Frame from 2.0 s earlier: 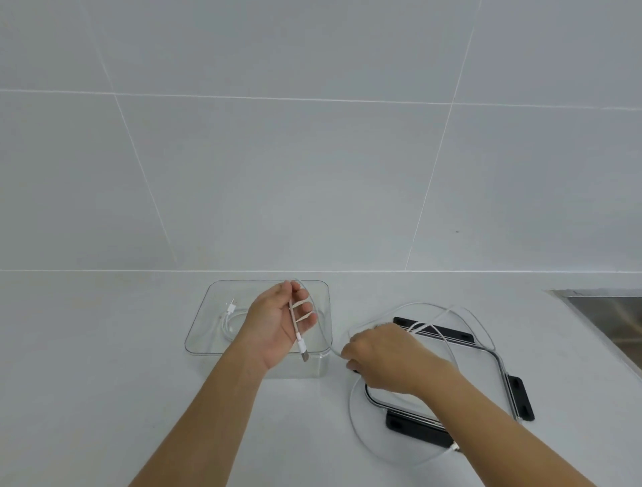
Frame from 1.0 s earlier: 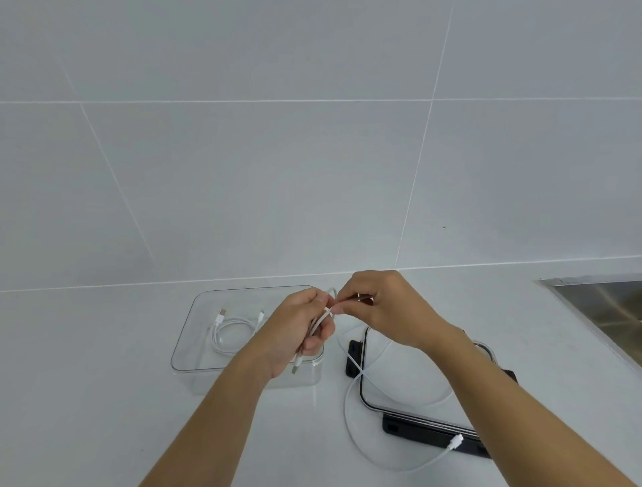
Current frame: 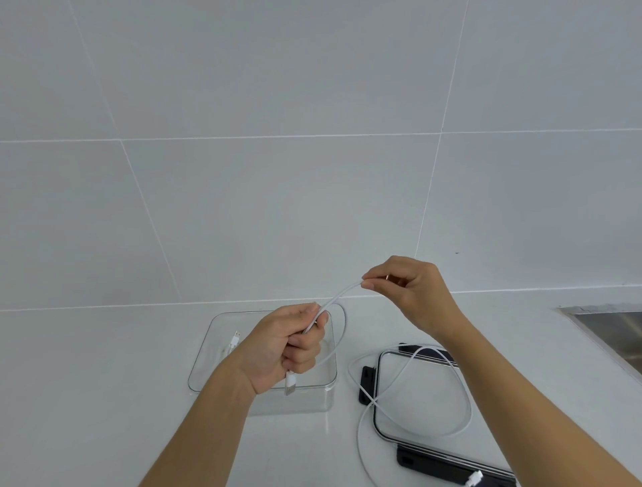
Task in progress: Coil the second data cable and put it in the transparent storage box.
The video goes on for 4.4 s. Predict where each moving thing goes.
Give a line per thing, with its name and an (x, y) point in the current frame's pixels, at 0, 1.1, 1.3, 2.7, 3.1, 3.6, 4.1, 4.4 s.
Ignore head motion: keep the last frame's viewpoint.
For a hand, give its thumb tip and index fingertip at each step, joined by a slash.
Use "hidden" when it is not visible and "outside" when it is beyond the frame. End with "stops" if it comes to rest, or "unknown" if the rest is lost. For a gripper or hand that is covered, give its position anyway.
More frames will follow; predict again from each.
long white USB data cable: (351, 336) (334, 303) (334, 307) (333, 348) (326, 317) (327, 311) (303, 276) (297, 273)
left hand: (321, 305)/(321, 327) (275, 282)/(279, 302) (287, 289)/(287, 321) (320, 308)/(322, 336) (311, 309)/(319, 334) (296, 299)/(294, 325) (248, 261)/(245, 282) (245, 255)/(240, 276)
right hand: (362, 282)/(362, 283) (397, 296)/(387, 299) (402, 292)/(399, 298) (314, 334)/(337, 327) (342, 274)/(357, 274) (377, 251)/(387, 259) (403, 246)/(406, 252) (394, 279)/(400, 282)

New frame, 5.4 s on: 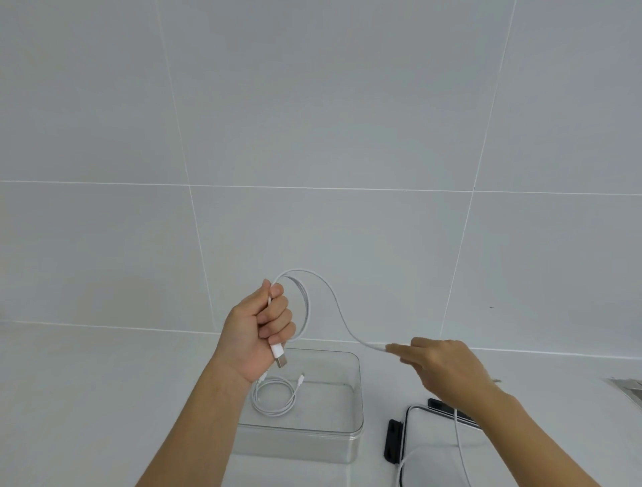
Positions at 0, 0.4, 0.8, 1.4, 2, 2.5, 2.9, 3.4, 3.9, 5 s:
long white USB data cable: (321, 311) (311, 355) (328, 367) (363, 371) (368, 375) (374, 383) (374, 396) (338, 343) (318, 321) (324, 374)
left hand: (272, 280)/(275, 297) (291, 295)/(298, 314) (331, 319)/(335, 346) (349, 335)/(351, 363) (341, 331)/(343, 356) (343, 325)/(362, 371) (359, 339)/(346, 369) (303, 307)/(282, 329) (275, 278)/(267, 309) (338, 319)/(343, 368)
right hand: (417, 380)/(394, 360) (355, 384)/(336, 390) (345, 362)/(329, 368) (359, 331)/(362, 326) (376, 344)/(366, 352) (368, 337)/(371, 358) (359, 352)/(346, 353) (430, 308)/(428, 311) (443, 342)/(423, 320) (334, 369)/(326, 378)

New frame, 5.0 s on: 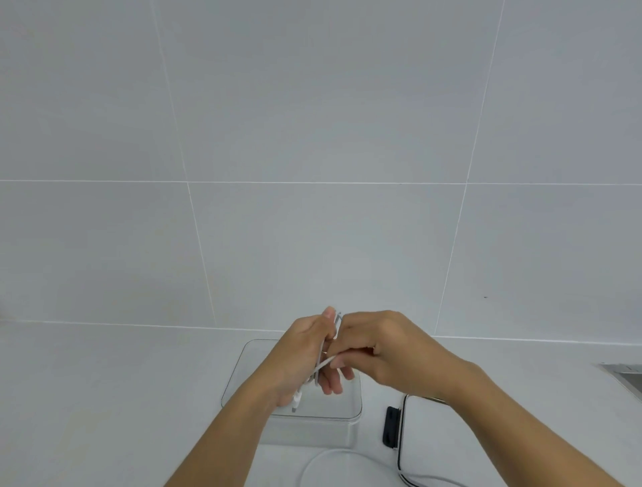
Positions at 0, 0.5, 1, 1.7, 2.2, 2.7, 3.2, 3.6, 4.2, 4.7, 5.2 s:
long white USB data cable: (323, 359) (339, 343) (338, 325) (322, 308) (302, 313) (303, 334) (323, 364) (340, 359) (340, 338) (337, 345) (306, 325)
left hand: (336, 307)/(341, 354) (336, 311)/(336, 351) (310, 285)/(297, 321) (280, 266)/(277, 300) (261, 269)/(265, 298) (297, 279)/(297, 315) (335, 304)/(338, 342) (346, 322)/(342, 362) (339, 314)/(326, 353) (317, 311)/(304, 351) (257, 286)/(259, 318)
right hand: (332, 353)/(325, 362) (356, 311)/(361, 313) (408, 248)/(411, 254) (415, 275)/(409, 282) (383, 348)/(361, 346) (354, 378)/(326, 383) (343, 378)/(330, 391) (344, 356)/(345, 361) (396, 275)/(383, 276) (430, 248)/(426, 254) (386, 297)/(371, 289)

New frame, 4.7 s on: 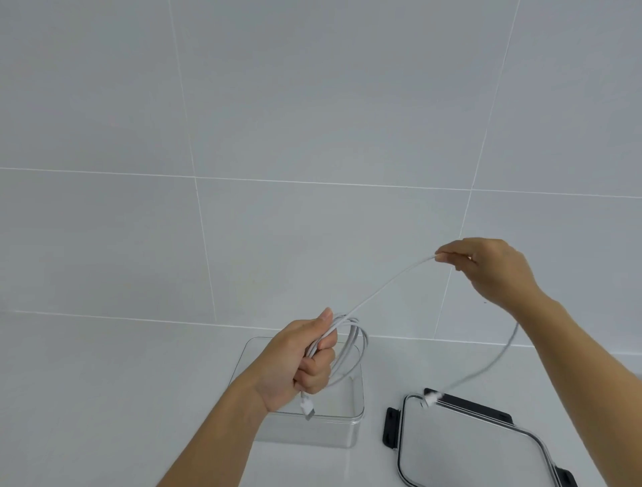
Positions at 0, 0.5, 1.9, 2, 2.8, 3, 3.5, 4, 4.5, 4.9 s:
long white USB data cable: (346, 343) (315, 323) (275, 364) (282, 370) (304, 375) (306, 368) (310, 367) (311, 360) (309, 351) (324, 351)
left hand: (330, 309)/(316, 348) (271, 283)/(273, 314) (300, 330)/(296, 355) (310, 343)/(301, 368) (311, 340)/(299, 372) (301, 333)/(283, 365) (303, 331)/(287, 363) (285, 319)/(277, 352) (273, 312)/(274, 349) (288, 315)/(309, 350)
right hand: (439, 252)/(434, 257) (392, 299)/(377, 290) (303, 426)/(285, 414) (304, 413)/(287, 406) (327, 335)/(333, 340) (347, 320)/(354, 326) (350, 352)/(331, 329) (320, 319)/(300, 318) (322, 309)/(305, 315) (326, 303)/(319, 316)

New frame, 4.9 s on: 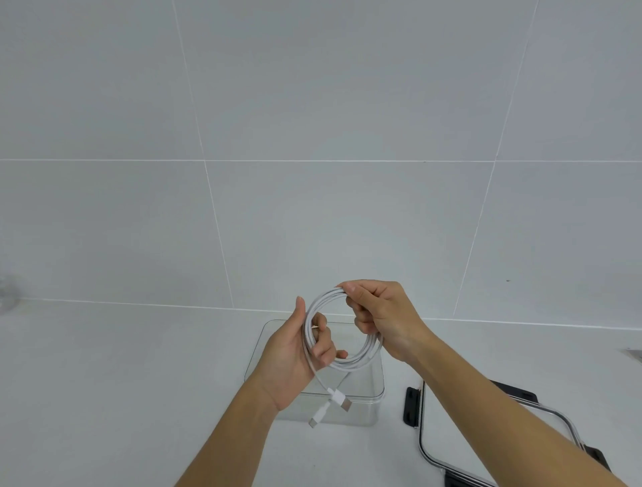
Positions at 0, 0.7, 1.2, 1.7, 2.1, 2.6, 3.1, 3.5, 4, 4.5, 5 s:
long white USB data cable: (343, 331) (350, 355) (336, 342) (342, 349) (339, 351) (349, 359) (352, 363) (348, 362) (344, 356) (360, 368) (392, 381)
left hand: (304, 297)/(328, 331) (334, 307)/(329, 333) (312, 302)/(310, 326) (320, 311)/(319, 336) (320, 312)/(320, 338) (332, 316)/(329, 342) (339, 321)/(334, 346) (333, 318)/(330, 341) (327, 301)/(326, 333) (358, 313)/(350, 342) (383, 307)/(389, 343)
right hand: (343, 283)/(336, 297) (340, 298)/(337, 318) (373, 330)/(380, 337) (355, 335)/(366, 333) (339, 338)/(354, 333) (348, 347)/(360, 343) (363, 355)/(357, 353) (352, 353)/(357, 359) (375, 334)/(373, 357) (385, 337)/(371, 332) (378, 328)/(369, 329)

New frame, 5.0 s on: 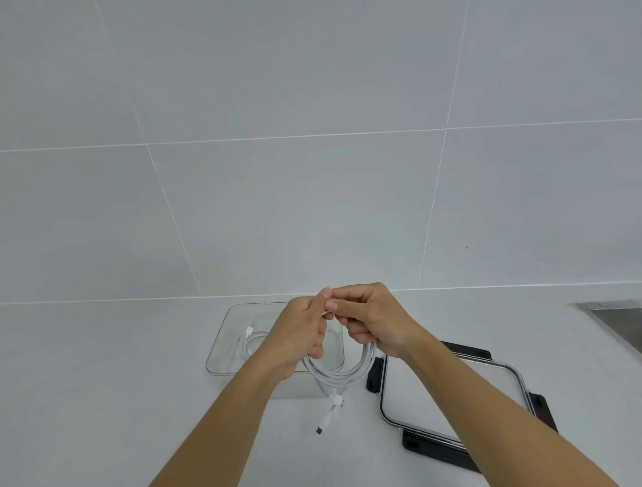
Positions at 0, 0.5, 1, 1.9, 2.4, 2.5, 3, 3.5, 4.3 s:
long white USB data cable: (338, 353) (354, 345) (348, 350) (350, 343) (348, 339) (350, 340) (349, 342) (358, 348) (348, 338)
left hand: (329, 283)/(335, 318) (329, 310)/(341, 338) (317, 336)/(311, 346) (334, 327)/(314, 319) (318, 315)/(309, 315) (321, 316)/(311, 314) (338, 332)/(327, 321) (338, 339)/(343, 352) (323, 335)/(328, 347)
right hand: (324, 304)/(316, 306) (345, 301)/(341, 301) (334, 310)/(330, 310) (338, 303)/(335, 304) (335, 303)/(332, 302) (337, 304)/(334, 301) (340, 307)/(337, 304) (346, 309)/(348, 311) (368, 310)/(355, 337)

